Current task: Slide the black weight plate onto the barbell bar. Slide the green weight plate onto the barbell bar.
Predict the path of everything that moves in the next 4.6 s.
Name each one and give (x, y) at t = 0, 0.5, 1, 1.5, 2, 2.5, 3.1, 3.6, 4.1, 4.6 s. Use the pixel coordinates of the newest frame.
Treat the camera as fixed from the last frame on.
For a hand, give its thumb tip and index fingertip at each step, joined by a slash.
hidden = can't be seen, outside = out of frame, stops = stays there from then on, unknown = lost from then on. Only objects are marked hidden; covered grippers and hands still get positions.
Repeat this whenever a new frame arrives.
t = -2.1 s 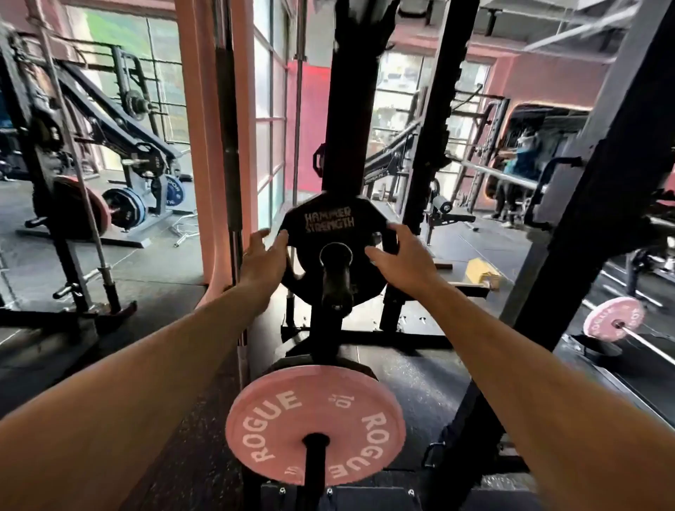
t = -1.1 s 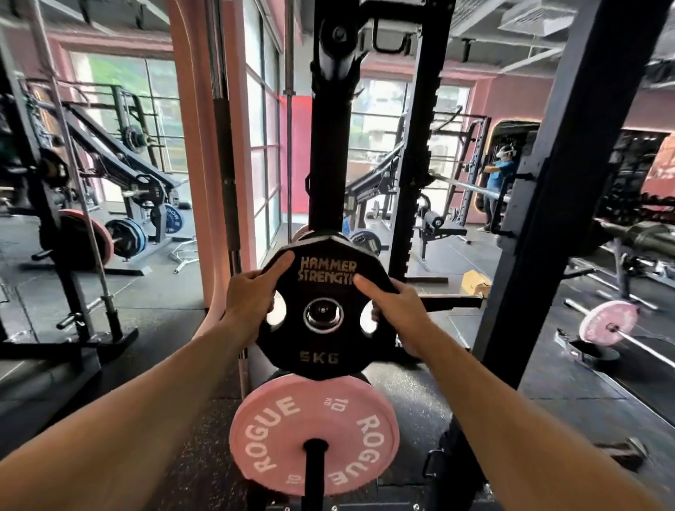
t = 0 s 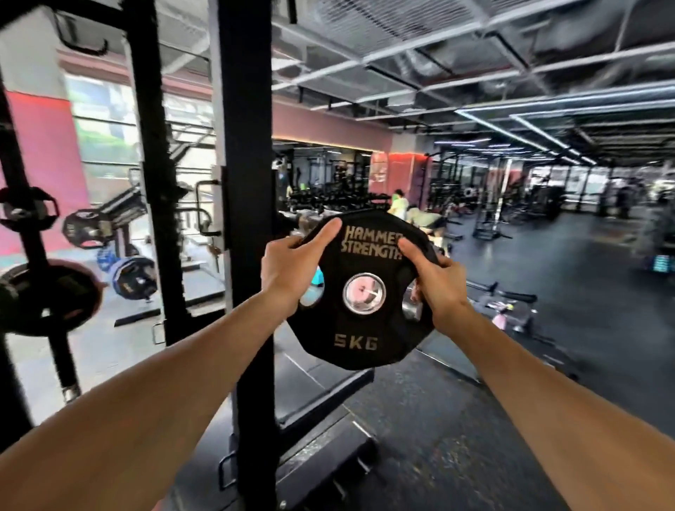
black Hammer Strength weight plate: (364, 292) (450, 273) (443, 262) (444, 258) (424, 253) (365, 234) (317, 220) stops
left hand: (345, 220)/(313, 267) (439, 216)/(405, 247) (444, 207)/(408, 242) (446, 207)/(417, 242) (424, 207)/(385, 244) (350, 201)/(327, 231) (302, 190)/(293, 212) (302, 196)/(283, 209) (307, 208)/(295, 204) (198, 321)/(174, 320)
right hand: (403, 240)/(407, 265) (477, 232)/(484, 255) (464, 220)/(454, 243) (458, 220)/(454, 243) (438, 215)/(432, 235) (378, 204)/(380, 219) (328, 196)/(331, 207) (332, 195)/(330, 211) (340, 194)/(332, 187) (287, 281)/(277, 273)

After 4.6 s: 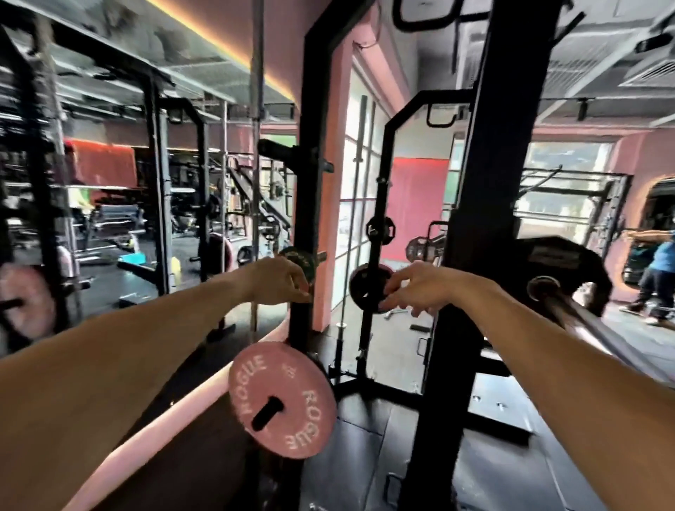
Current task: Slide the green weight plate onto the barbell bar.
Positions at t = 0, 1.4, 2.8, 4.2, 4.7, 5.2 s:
green Rogue weight plate: (298, 263) (296, 268) (270, 266) (664, 403) (632, 361) (582, 315)
left hand: (304, 301)/(299, 296) (279, 268)/(283, 252) (265, 236)/(265, 242) (615, 336)/(611, 344) (606, 311)/(582, 327) (565, 303)/(563, 269)
right hand: (377, 308)/(382, 301) (302, 269)/(315, 257) (290, 254)/(299, 250) outside outside/(670, 337) (622, 314)/(620, 291)

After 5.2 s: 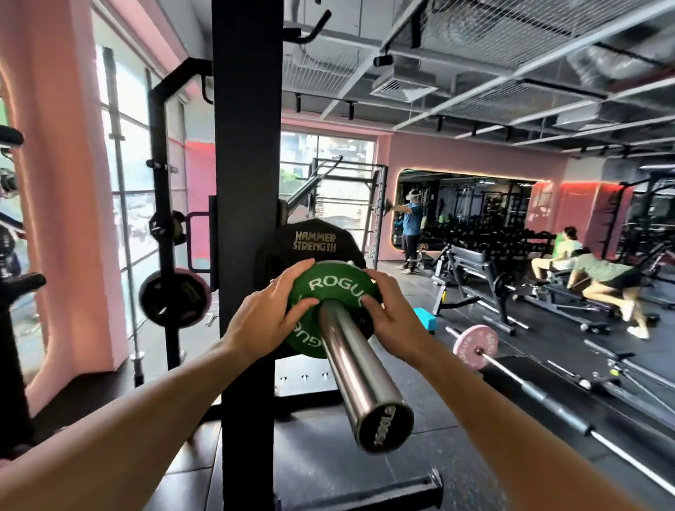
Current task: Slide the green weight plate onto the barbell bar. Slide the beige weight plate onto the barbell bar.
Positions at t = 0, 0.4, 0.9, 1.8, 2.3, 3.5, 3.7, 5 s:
green Rogue weight plate: (330, 309) (319, 292) (309, 284) (309, 280) (313, 272) stops
left hand: (314, 298)/(308, 258) (301, 310)/(300, 251) (294, 308)/(299, 244) (250, 255)/(244, 248) outside outside outside outside
right hand: (365, 296)/(362, 272) (345, 274)/(340, 251) (338, 266)/(335, 246) (295, 256)/(293, 246) outside outside outside outside

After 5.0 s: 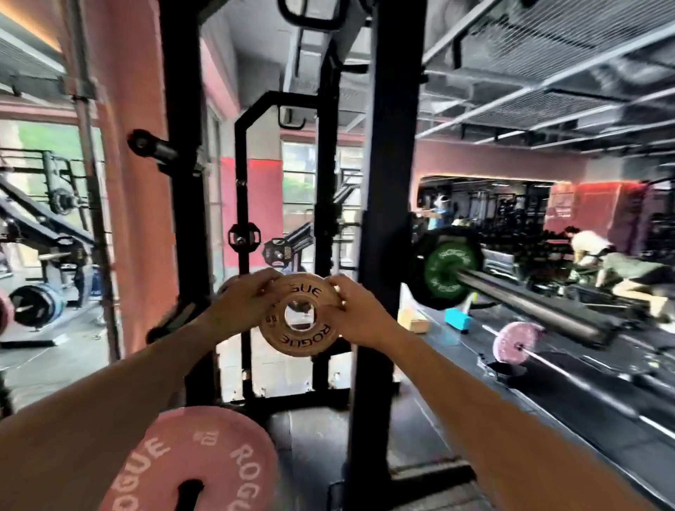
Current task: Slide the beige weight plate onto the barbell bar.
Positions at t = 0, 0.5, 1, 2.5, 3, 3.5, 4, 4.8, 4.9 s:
beige Rogue weight plate: (301, 314) (516, 347) (562, 349) (524, 319) (475, 300) (437, 280) (426, 278) (436, 272) (439, 270)
left hand: (294, 292)/(293, 298) (527, 319)/(534, 324) (585, 322)/(599, 327) (564, 298)/(552, 299) (504, 272)/(494, 266) (451, 275)/(460, 245) (440, 272)/(449, 245) (444, 247)/(434, 239) (439, 249)/(427, 241)
right hand: (330, 311)/(327, 293) (583, 351)/(565, 315) (634, 353)/(619, 318) (582, 313)/(575, 289) (519, 296)/(518, 284) (471, 274)/(471, 262) (466, 269)/(470, 261) (478, 246)/(470, 239) (471, 248)/(464, 241)

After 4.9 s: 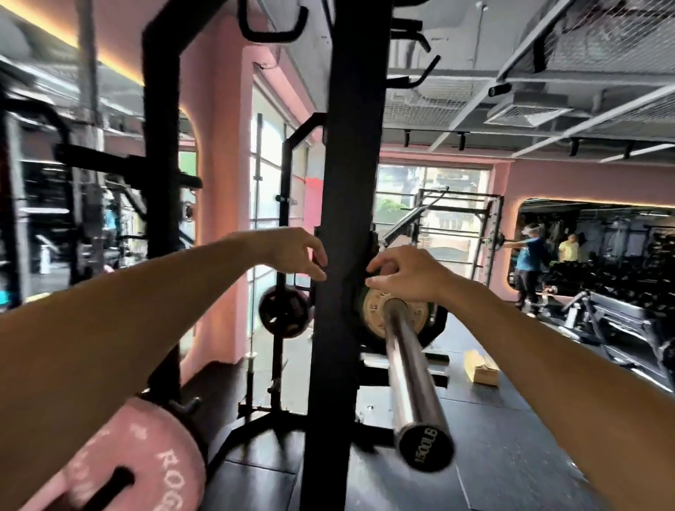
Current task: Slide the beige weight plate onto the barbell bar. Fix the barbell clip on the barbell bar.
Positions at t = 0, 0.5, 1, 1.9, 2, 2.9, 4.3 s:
black barbell clip: (137, 172) (137, 172) (137, 172) (137, 172) (137, 172) (118, 170) (104, 271)
left hand: (322, 276)/(322, 266) (116, 306)/(125, 294) outside (96, 182)/(107, 176) (107, 176)/(117, 171) (97, 155)/(116, 155) (75, 269)/(99, 237)
right hand: (367, 280)/(366, 271) (180, 298)/(190, 291) (32, 294)/(39, 281) (142, 178)/(154, 176) (146, 172)/(162, 169) (132, 156)/(144, 155) (103, 236)/(142, 224)

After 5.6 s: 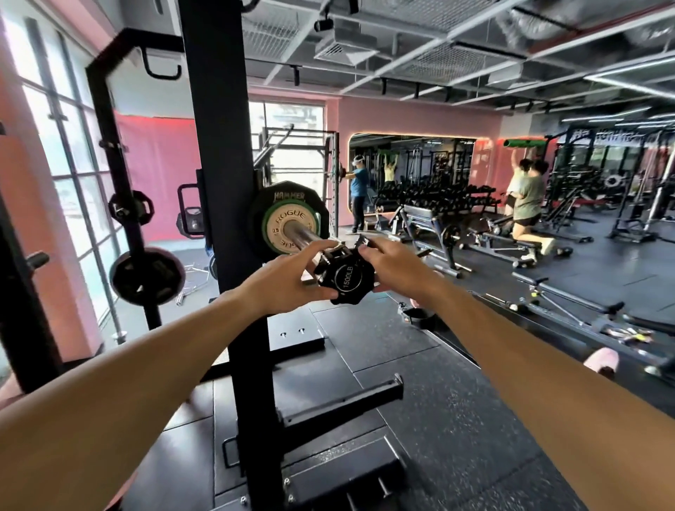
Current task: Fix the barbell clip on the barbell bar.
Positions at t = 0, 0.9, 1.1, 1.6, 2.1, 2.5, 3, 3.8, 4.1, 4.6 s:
black barbell clip: (346, 274) (306, 239) (299, 232) (298, 224) (297, 223) (296, 224) (296, 224) (303, 219) (306, 217) hidden
left hand: (335, 294)/(339, 242) (300, 254)/(302, 218) (295, 250)/(297, 214) (291, 246)/(289, 213) (291, 247)/(286, 213) (286, 247)/(285, 222) (289, 249)/(286, 223) (371, 210)/(367, 209) (439, 231)/(432, 229) (490, 246)/(482, 245)
right hand: (362, 245)/(357, 251) (323, 209)/(311, 225) (317, 204)/(308, 219) (307, 197)/(299, 211) (286, 206)/(302, 213) (303, 207)/(303, 225) (306, 216)/(301, 225) (397, 229)/(398, 227) (479, 235)/(476, 233) (532, 239)/(525, 234)

